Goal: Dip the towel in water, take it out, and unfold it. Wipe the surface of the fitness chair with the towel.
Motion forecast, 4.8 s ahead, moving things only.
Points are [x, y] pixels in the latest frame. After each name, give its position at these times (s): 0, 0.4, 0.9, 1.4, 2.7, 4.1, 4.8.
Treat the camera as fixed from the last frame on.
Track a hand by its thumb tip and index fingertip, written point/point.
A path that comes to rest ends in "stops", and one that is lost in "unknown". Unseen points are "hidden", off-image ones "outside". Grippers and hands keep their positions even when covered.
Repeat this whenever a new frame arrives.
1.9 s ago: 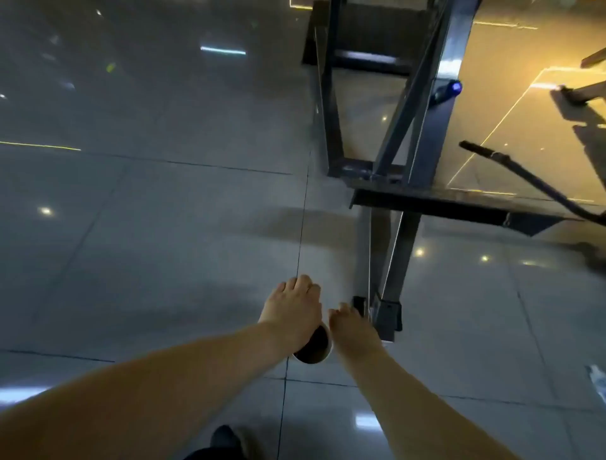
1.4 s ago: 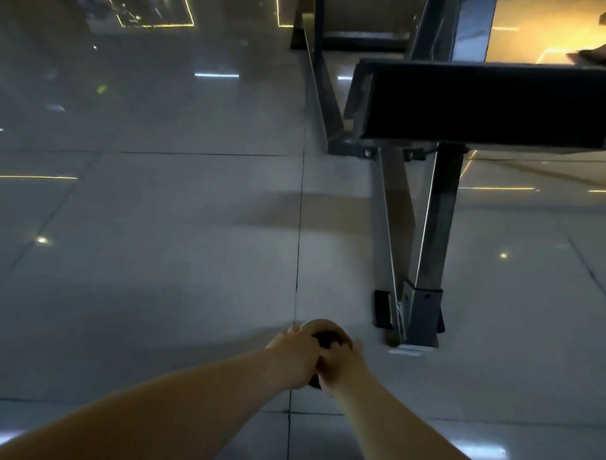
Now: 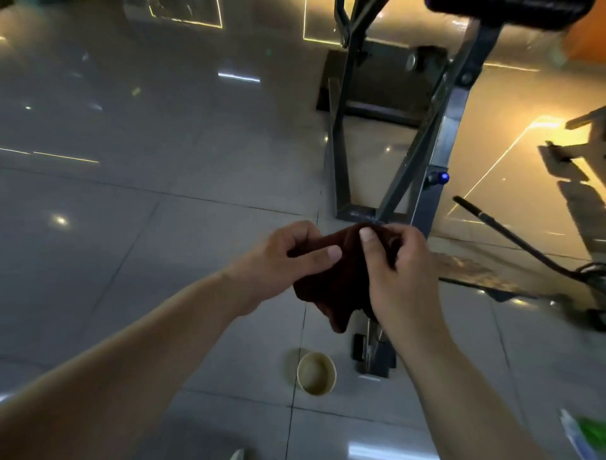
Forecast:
dark brown towel: [341, 275] hidden hidden hidden outside outside outside

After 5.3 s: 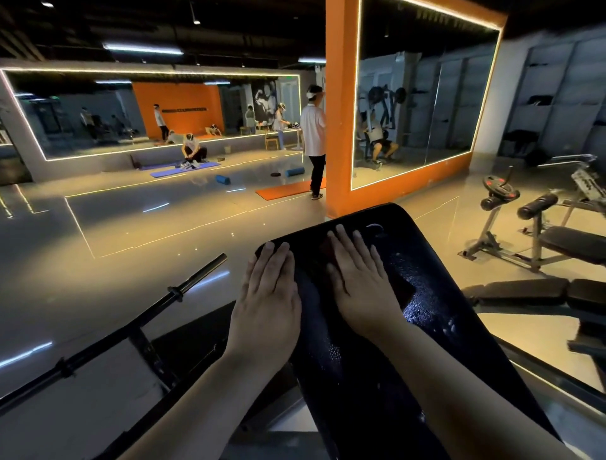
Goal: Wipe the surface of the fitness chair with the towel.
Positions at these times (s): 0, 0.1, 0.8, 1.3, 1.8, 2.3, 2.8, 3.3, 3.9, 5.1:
dark brown towel: [369, 277] [364, 283] [360, 272] [366, 280] [377, 271] [376, 273] [376, 267] [384, 264] [385, 264] [398, 247]
left hand: [291, 283]/[285, 252] [297, 280]/[288, 250] [299, 283]/[291, 253] [299, 284]/[292, 253] [299, 281]/[293, 252] [309, 278]/[299, 252] stops
right hand: [331, 265]/[332, 231] [321, 269]/[324, 234] [321, 262]/[332, 236] [339, 275]/[341, 238] [351, 259]/[358, 224] [341, 256]/[347, 222] [349, 267]/[345, 233] [364, 246]/[372, 217] [367, 256]/[363, 225] [381, 235]/[385, 209]

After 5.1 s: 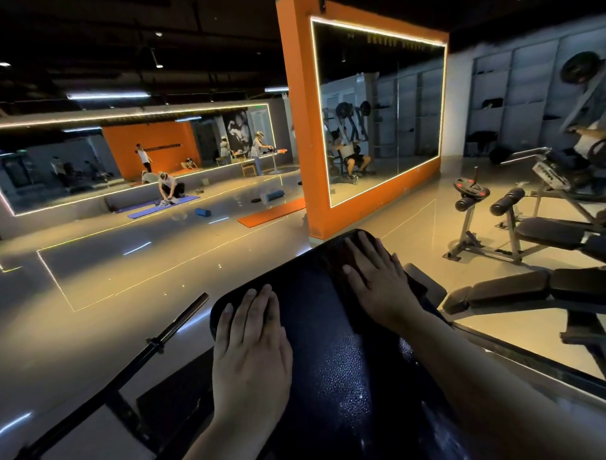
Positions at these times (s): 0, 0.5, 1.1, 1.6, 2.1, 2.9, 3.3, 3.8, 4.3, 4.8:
dark brown towel: [367, 277] [363, 270] [358, 296] [346, 293] [346, 274] [365, 269] [345, 272] [365, 307] [353, 314] [355, 325]
left hand: [277, 329]/[266, 298] [277, 330]/[266, 300] [278, 334]/[269, 300] [279, 334]/[273, 303] [278, 336]/[274, 303] [282, 336]/[276, 302] [282, 336]/[276, 302] [283, 335]/[276, 303] [290, 338]/[276, 306] [366, 313]/[340, 271]
right hand: [348, 267]/[350, 238] [341, 253]/[351, 229] [339, 294]/[335, 261] [320, 285]/[316, 255] [321, 258]/[325, 235] [343, 255]/[352, 230] [320, 264]/[313, 239] [331, 286]/[342, 254] [333, 295]/[346, 260] [396, 299]/[388, 267]

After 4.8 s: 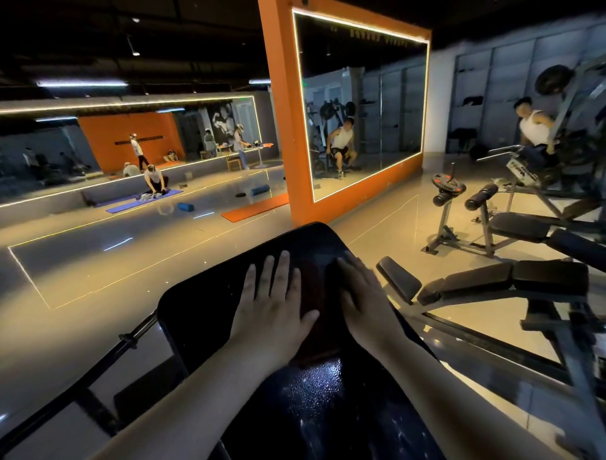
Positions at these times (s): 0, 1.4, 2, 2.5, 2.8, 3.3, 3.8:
dark brown towel: [303, 313] [330, 253] [344, 320] [337, 359] [309, 321] [309, 368] [271, 343]
left hand: [313, 301]/[292, 262] [340, 245]/[337, 222] [356, 308]/[359, 272] [353, 347]/[359, 311] [322, 310]/[319, 272] [307, 363]/[325, 323] [261, 344]/[274, 297]
right hand: [345, 288]/[341, 258] [375, 287]/[381, 253] [381, 287]/[374, 274] [379, 283]/[370, 278] [379, 285]/[370, 277] [375, 291]/[366, 290] [294, 331]/[273, 306]

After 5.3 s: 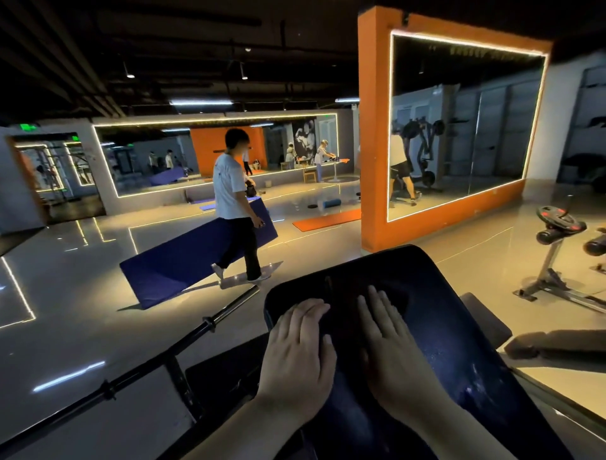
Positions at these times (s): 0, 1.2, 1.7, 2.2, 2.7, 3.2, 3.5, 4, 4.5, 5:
dark brown towel: [371, 327] [437, 323] [429, 377] [438, 395] [405, 411] [400, 384] [380, 419] [424, 411] [423, 368] [447, 402]
left hand: [325, 336]/[326, 307] [322, 338]/[326, 316] [321, 339]/[325, 315] [320, 339]/[324, 316] [321, 340]/[325, 318] [322, 341]/[327, 318] [320, 342]/[326, 318] [321, 343]/[327, 321] [323, 344]/[330, 325] [317, 349]/[339, 331]
right hand: [364, 343]/[366, 295] [432, 323]/[441, 292] [432, 404]/[423, 364] [456, 428]/[442, 379] [425, 439]/[401, 404] [412, 415]/[402, 358] outside/[369, 398] [427, 438]/[424, 381] [417, 382]/[422, 338] [433, 416]/[446, 365]

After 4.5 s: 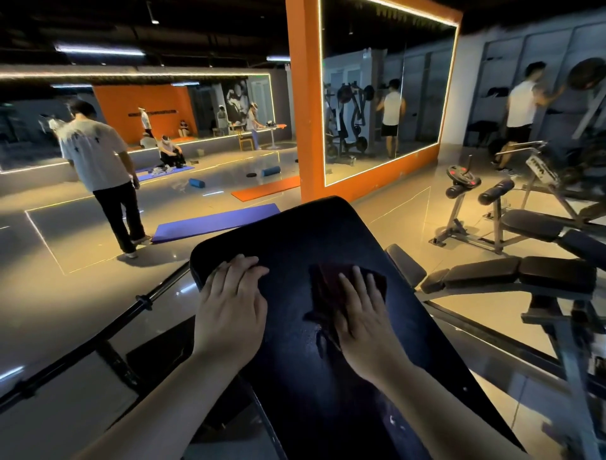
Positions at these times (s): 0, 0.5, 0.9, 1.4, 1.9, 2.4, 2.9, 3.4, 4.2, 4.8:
dark brown towel: [345, 298] [364, 322] [374, 357] [371, 354] [366, 341] [337, 371] [340, 385] [363, 399] [369, 335] [361, 328]
left hand: [253, 290]/[260, 273] [249, 296]/[270, 278] [261, 323]/[289, 287] [272, 347]/[292, 313] [277, 350]/[297, 322] [277, 351]/[299, 319] [276, 357]/[303, 324] [280, 360]/[305, 324] [312, 363]/[305, 328] [318, 362]/[310, 314]
right hand: [339, 310]/[344, 274] [353, 335]/[363, 292] [371, 377]/[377, 329] [360, 366]/[371, 324] [347, 350]/[362, 312] [330, 399]/[331, 351] [343, 423]/[340, 371] [369, 433]/[367, 378] [360, 353]/[361, 311] [369, 340]/[356, 308]

